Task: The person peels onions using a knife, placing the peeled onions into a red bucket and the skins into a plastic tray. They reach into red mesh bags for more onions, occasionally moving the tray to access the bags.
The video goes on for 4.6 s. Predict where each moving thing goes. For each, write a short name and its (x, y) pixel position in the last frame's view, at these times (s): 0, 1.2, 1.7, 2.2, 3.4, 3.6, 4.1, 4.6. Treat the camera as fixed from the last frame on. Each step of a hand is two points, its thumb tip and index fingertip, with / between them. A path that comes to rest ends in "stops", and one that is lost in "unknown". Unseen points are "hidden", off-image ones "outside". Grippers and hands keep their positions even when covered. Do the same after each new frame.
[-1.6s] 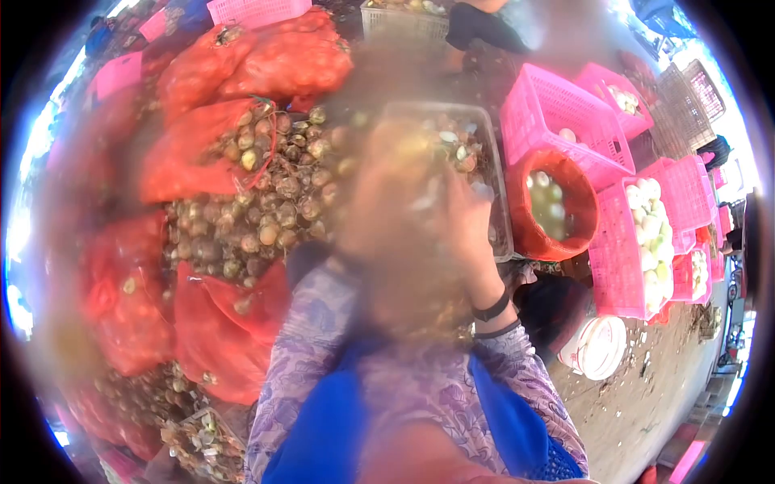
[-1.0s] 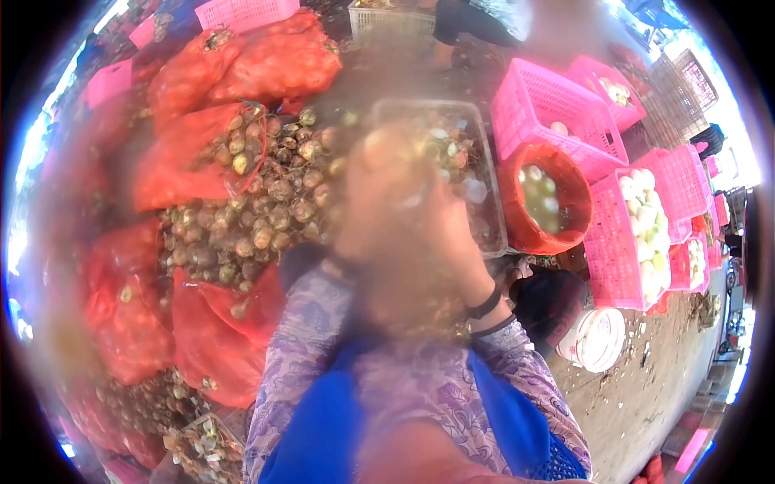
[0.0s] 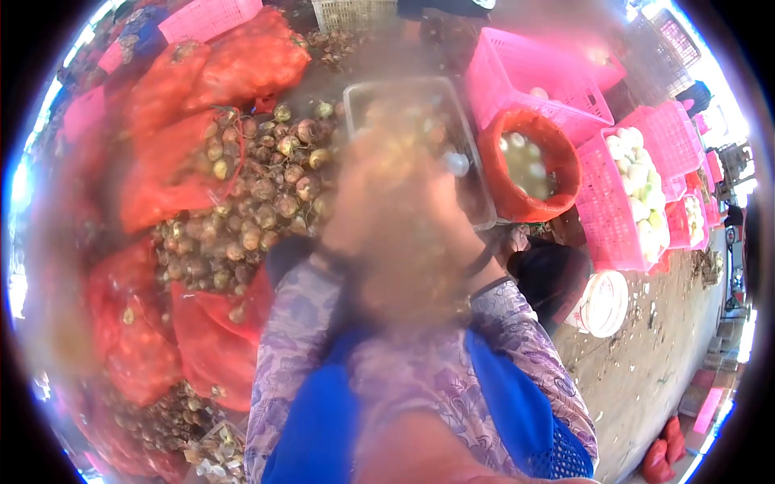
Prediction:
onion: (395, 145) (360, 135) (360, 139) (366, 147) (389, 147) (390, 146) (384, 156) (387, 161)
peeling knife: hidden (420, 158) (416, 152) (432, 143) (414, 152) (411, 153) (414, 150) (415, 144)
left hand: (383, 149)/(388, 131) (376, 146)/(363, 108) (386, 158)/(359, 107) (361, 161)/(372, 126) (383, 180)/(388, 143) (384, 176)/(385, 140) (383, 171)/(383, 137) (389, 176)/(385, 130)
right hand: (409, 173)/(393, 164) (439, 176)/(428, 152) (434, 184)/(423, 149) (442, 182)/(436, 134) (428, 186)/(411, 141) (428, 182)/(413, 143) (428, 174)/(417, 136) (428, 168)/(419, 130)

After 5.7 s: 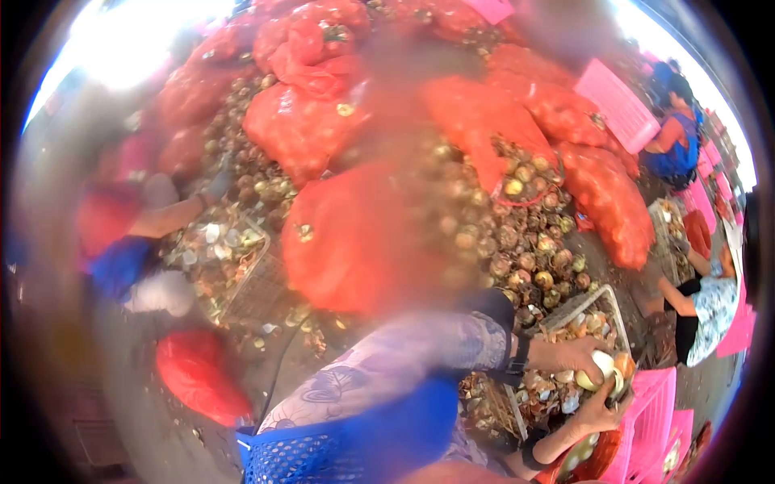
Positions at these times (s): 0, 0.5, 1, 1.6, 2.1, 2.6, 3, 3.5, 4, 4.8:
onion: (595, 370) (598, 362) (608, 354) (604, 365) (598, 369) (603, 382) (597, 392) (597, 392) (600, 380) (599, 374)
peeling knife: (615, 390) (621, 386) (627, 383) (621, 386) (619, 394) (608, 398) (601, 406) (607, 416) (618, 436) (609, 400)
left hand: (597, 381)/(610, 360) (593, 368)/(612, 350) (609, 360)/(621, 354) (605, 368)/(618, 358) (590, 379)/(613, 352) (595, 402)/(622, 372) (590, 409)/(619, 383) (596, 400)/(617, 376) (602, 391)/(615, 371) (602, 366)/(604, 372)
right hand: (616, 375)/(626, 377) (617, 363)/(626, 363) (612, 386)/(640, 379) (609, 395)/(630, 380) (604, 400)/(621, 394) (593, 409)/(614, 394) (600, 403)/(608, 399) (605, 401)/(602, 399) (608, 411)/(608, 410) (600, 380)/(621, 381)

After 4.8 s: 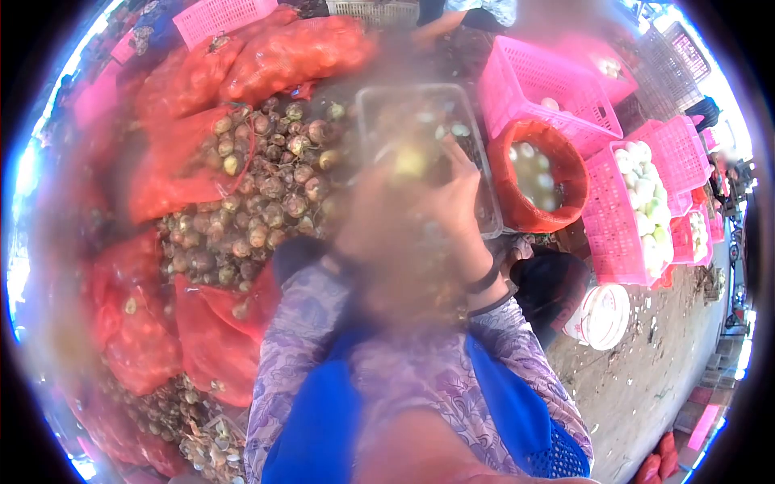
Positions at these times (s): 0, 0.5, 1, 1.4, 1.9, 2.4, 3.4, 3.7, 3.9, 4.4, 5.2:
onion: (407, 161) (406, 163) (412, 171) (412, 172) (385, 154) (394, 152) (378, 151) (376, 156) (366, 154) (385, 150) (403, 158)
peeling knife: (442, 160) (465, 157) (470, 151) (504, 109) (466, 136) (440, 160) (422, 158) (419, 159) (433, 160) (434, 158) (445, 167)
left hand: (392, 158)/(412, 150) (408, 157)/(423, 145) (395, 161)/(420, 150) (391, 166)/(411, 152) (423, 174)/(383, 116) (423, 173)/(392, 116) (414, 177)/(376, 117) (412, 178)/(376, 124) (396, 175)/(362, 125) (406, 175)/(375, 122) (431, 181)/(409, 123)
right hand: (405, 170)/(424, 136) (439, 159)/(449, 134) (451, 151)/(464, 144) (476, 117)/(487, 118) (451, 141)/(469, 112) (412, 178)/(426, 140) (441, 191)/(424, 148) (437, 181)/(423, 141) (447, 182)/(446, 150) (413, 173)/(426, 150) (427, 178)/(438, 152)

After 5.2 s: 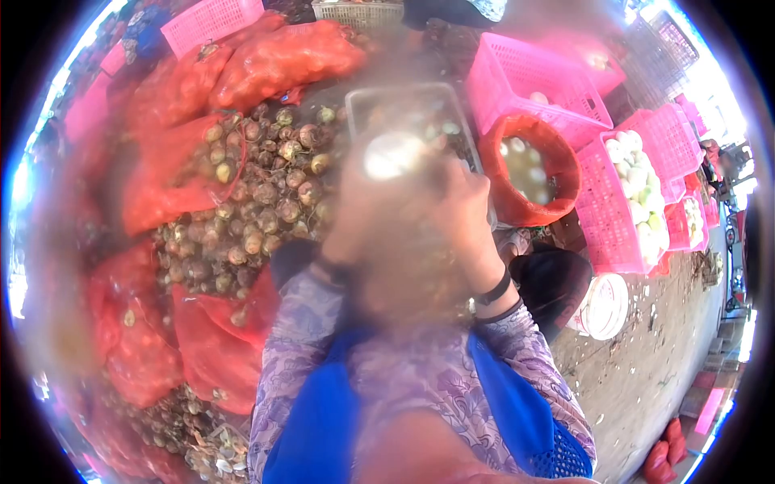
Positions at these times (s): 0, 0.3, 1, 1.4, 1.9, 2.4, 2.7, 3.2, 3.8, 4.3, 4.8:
onion: (394, 156) (397, 163) (387, 161) (357, 153) (465, 148) hidden hidden hidden hidden hidden hidden
peeling knife: (436, 163) (494, 136) (434, 154) (439, 180) (445, 188) (451, 196) (454, 201) (451, 189) (439, 194) (454, 229) (402, 152)
left hand: (423, 177)/(398, 121) (413, 182)/(394, 127) (390, 174)/(372, 135) (342, 163)/(336, 133) (452, 123)/(473, 119) (464, 119)/(467, 117) (186, 247)/(193, 233) (263, 269)/(255, 265) (290, 253)/(282, 248) (244, 231)/(245, 217) (294, 158)/(347, 130)
right hand: (418, 175)/(428, 148) (477, 137)/(486, 127) (438, 180)/(430, 135) (444, 183)/(446, 161) (440, 220)/(443, 209) (451, 220)/(453, 215) (447, 202)/(450, 203) (440, 212)/(448, 196) (431, 216)/(437, 209) (446, 199)/(436, 198) (424, 189)/(419, 176)

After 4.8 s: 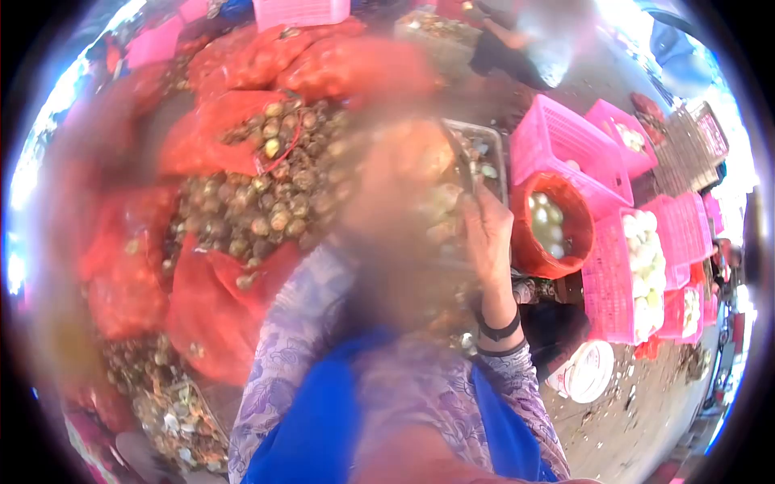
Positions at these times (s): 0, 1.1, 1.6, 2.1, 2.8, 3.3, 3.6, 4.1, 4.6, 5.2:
onion: (424, 152) (434, 173) (436, 170) (435, 174) (430, 161) (432, 164) (425, 166) (424, 159) (419, 150) (411, 155)
peeling knife: (461, 163) (473, 195) (476, 201) (466, 208) (454, 199) (444, 193) (448, 201) (448, 177) (478, 155) (511, 149)
left hand: (380, 136)/(422, 134) (440, 171)/(451, 158) (444, 176)/(454, 153) (438, 182)/(443, 156) (421, 145)/(439, 140) (410, 152)/(433, 143) (428, 160)/(436, 155) (417, 143)/(423, 132) (409, 150)/(421, 135) (436, 177)/(422, 134)
right hand: (471, 197)/(468, 187) (497, 219)/(488, 203) (495, 224)/(487, 215) (486, 237)/(474, 212) (422, 250)/(415, 222) (454, 221)/(444, 215) (451, 214)/(450, 199) (417, 190)/(430, 170) (429, 175)/(437, 163) (459, 181)/(471, 165)

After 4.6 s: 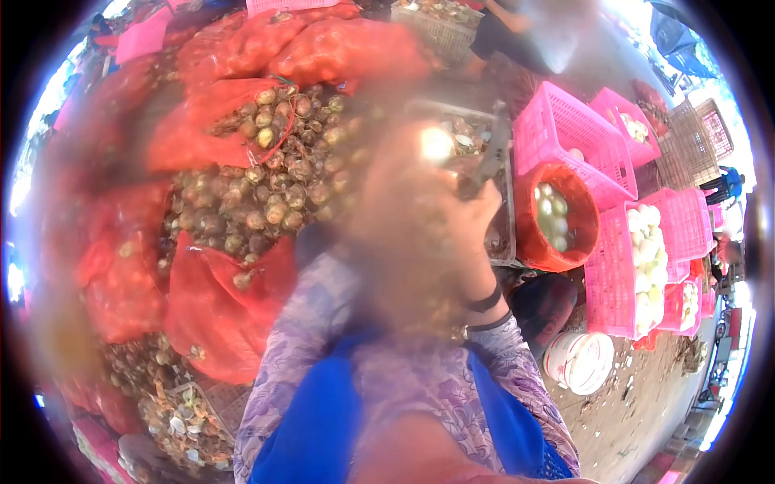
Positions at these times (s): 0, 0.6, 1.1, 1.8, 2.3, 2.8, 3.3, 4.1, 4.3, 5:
onion: (426, 148) (417, 153) (410, 141) (416, 149) (430, 156) (427, 166) (408, 143) (346, 147) (342, 151) (335, 146)
peeling knife: (490, 154) (527, 149) (456, 180) hidden hidden hidden (501, 177) (480, 178) (471, 185) (460, 192)
left hand: (416, 149)/(429, 130) (445, 177)/(430, 129) (390, 135)/(424, 126) (412, 141)/(422, 134) (429, 156)/(430, 156) (430, 159)/(434, 157) (392, 145)/(396, 129) (320, 139)/(337, 123) (321, 142)/(340, 124) (304, 138)/(329, 120)
right hand: (436, 173)/(446, 161) (470, 182)/(483, 164) (451, 183)/(458, 176) (425, 194)/(431, 176) (434, 181)/(441, 156) (450, 184)/(453, 159) (481, 188)/(490, 173) (466, 191)/(479, 189) (458, 191)/(473, 189) (454, 208)/(463, 201)

